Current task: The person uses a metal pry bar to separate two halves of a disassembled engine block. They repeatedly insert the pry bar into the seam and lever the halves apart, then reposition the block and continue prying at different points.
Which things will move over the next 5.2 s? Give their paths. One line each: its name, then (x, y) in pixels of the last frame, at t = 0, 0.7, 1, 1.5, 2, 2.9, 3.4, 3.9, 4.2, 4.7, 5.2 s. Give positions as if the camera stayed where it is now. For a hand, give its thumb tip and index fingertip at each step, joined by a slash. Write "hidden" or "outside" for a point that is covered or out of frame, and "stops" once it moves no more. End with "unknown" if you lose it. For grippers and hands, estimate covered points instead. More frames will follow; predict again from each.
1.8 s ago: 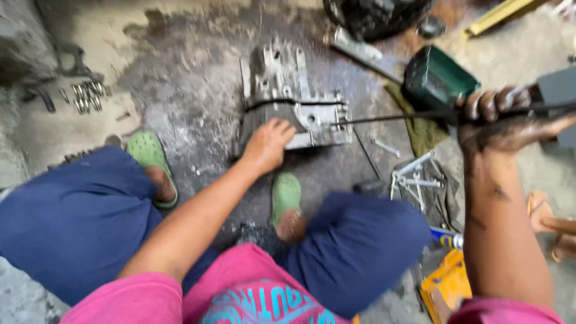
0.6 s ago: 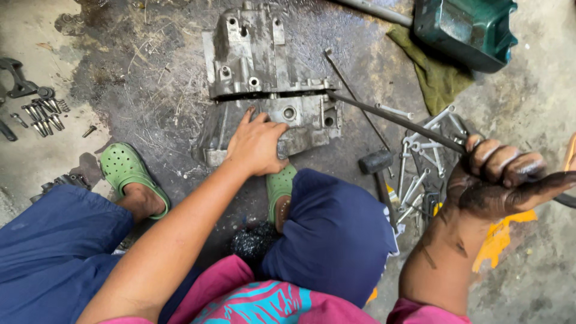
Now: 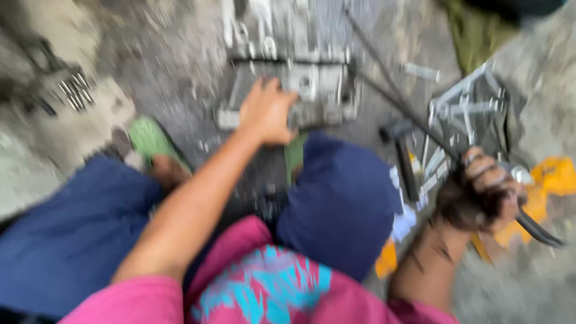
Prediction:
long dark metal pry bar: (445, 150) (468, 111) (461, 110) (452, 111) (436, 127) (469, 100) (470, 129) (468, 103) (471, 93) (461, 113) (467, 93)
left hand: (296, 133)/(295, 98) (300, 138)/(292, 104) (293, 144)/(291, 106) (295, 143)/(292, 109) (290, 145)/(290, 110) (297, 132)/(295, 105) (299, 140)/(296, 106) stops
right hand: (522, 192)/(503, 195) (574, 172)/(555, 177) outside/(558, 165) (542, 159)/(542, 173) (545, 174)/(532, 187) outside/(557, 124) (557, 167)/(540, 178) (568, 126)/(542, 146) (561, 114)/(540, 136) (554, 131)/(534, 145) (548, 115)/(536, 137)

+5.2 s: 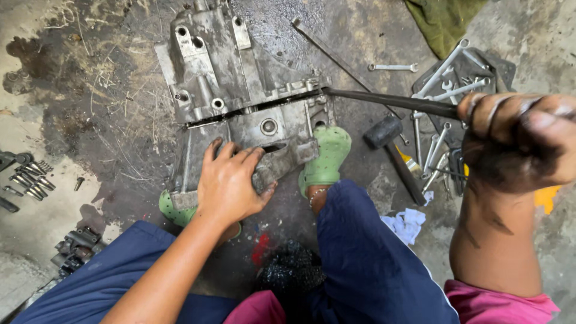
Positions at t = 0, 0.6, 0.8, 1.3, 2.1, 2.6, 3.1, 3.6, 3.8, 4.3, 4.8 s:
long dark metal pry bar: (436, 108) (442, 123) (443, 133) (446, 139) (444, 164) (457, 214) (443, 208) (433, 182) (434, 110) (421, 77) (383, 90)
grey metal engine block: (242, 109) (241, 108) (242, 110) (241, 103) (240, 105) (258, 115) (264, 115) (257, 89) (253, 75) (246, 81) (243, 79)
left hand: (272, 187)/(259, 151) (271, 189)/(260, 155) (286, 176)/(273, 152) (279, 167)/(270, 143) (268, 163)/(262, 146) (283, 140)/(269, 122) (273, 165)/(263, 154) (261, 148)/(252, 121) (273, 132)/(262, 109) (284, 141)/(278, 125) (285, 143)/(281, 128)
right hand: (539, 124)/(531, 147) (537, 143)/(519, 165) (527, 157)/(516, 167) (523, 168)/(517, 175) (513, 188)/(515, 185) (497, 243)/(497, 244) (458, 260)/(466, 258) (450, 203)/(465, 199) (479, 122)/(487, 125) (549, 72)/(537, 78) (500, 81)/(481, 108)

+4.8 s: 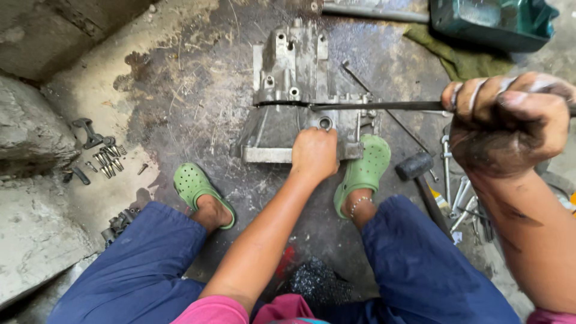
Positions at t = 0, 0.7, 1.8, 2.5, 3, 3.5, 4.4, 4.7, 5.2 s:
long dark metal pry bar: (432, 106) (391, 187) (359, 212) (365, 123) (362, 187) (357, 191) (385, 50) (375, 110) (394, 81)
grey metal engine block: (304, 102) (304, 98) (302, 101) (302, 101) (294, 101) stops
left hand: (329, 159)/(328, 145) (332, 160)/(327, 137) (314, 154)/(276, 112) (305, 152)/(261, 107) (305, 154)/(259, 114) (305, 150)/(260, 112) (307, 160)/(264, 123) stops
right hand: (522, 101)/(509, 123) (419, 225)/(427, 229) (390, 266)/(404, 267) (436, 134)/(439, 137) (394, 250)/(404, 250) (402, 229)/(408, 225) outside/(508, 23) (488, 90)/(474, 121) (500, 65)/(502, 95)

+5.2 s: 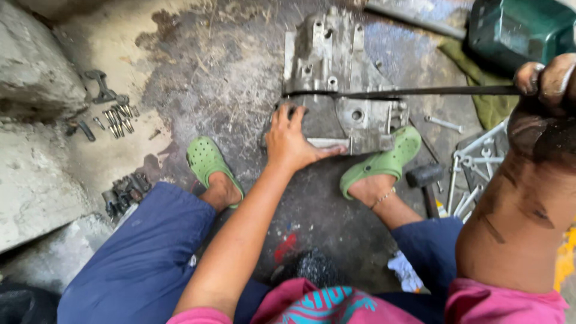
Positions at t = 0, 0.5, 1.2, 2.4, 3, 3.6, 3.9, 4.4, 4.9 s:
long dark metal pry bar: (459, 90) (460, 91) (465, 79) (417, 198) (435, 168) (457, 81) (447, 156) (407, 206) (453, 114)
right hand: outside/(568, 123) outside outside/(575, 92) (472, 247)/(473, 248) (506, 201)/(493, 210) (570, 73)/(557, 114) (507, 190)/(511, 196) (439, 240)/(446, 243) (552, 137)/(541, 143)

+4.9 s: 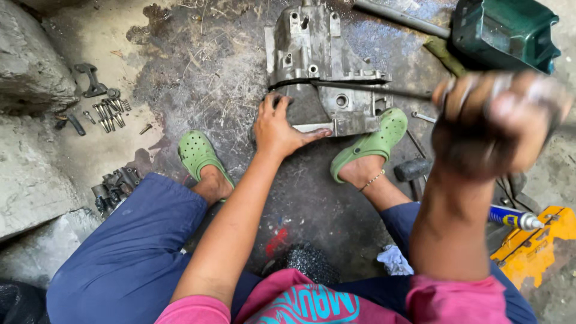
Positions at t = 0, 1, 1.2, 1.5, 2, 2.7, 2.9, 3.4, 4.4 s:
long dark metal pry bar: (428, 96) (411, 31) (413, 34) (426, 45) (431, 63) (425, 145) (410, 164) (434, 71) (434, 133)
right hand: (516, 113)/(507, 120) (532, 4)/(511, 46) outside/(519, 37) outside/(527, 34) (536, 37)/(520, 71) (485, 188)/(482, 188) (484, 207)/(479, 206) (531, 58)/(515, 83) (495, 153)/(492, 165)

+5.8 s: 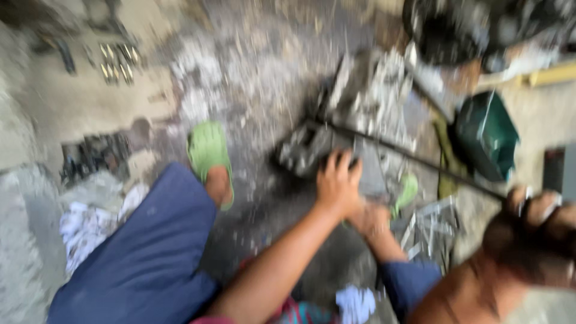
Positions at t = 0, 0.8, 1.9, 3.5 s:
long dark metal pry bar: (436, 168) (447, 132) (486, 172) (493, 118)
grey metal engine block: (356, 121) (353, 122) (363, 126) (367, 120)
left hand: (379, 174)/(355, 135) (377, 182)/(347, 144) (377, 181)/(347, 145) (371, 162)/(341, 131)
right hand: outside/(540, 208) outside (568, 164)/(548, 171) outside/(572, 113)

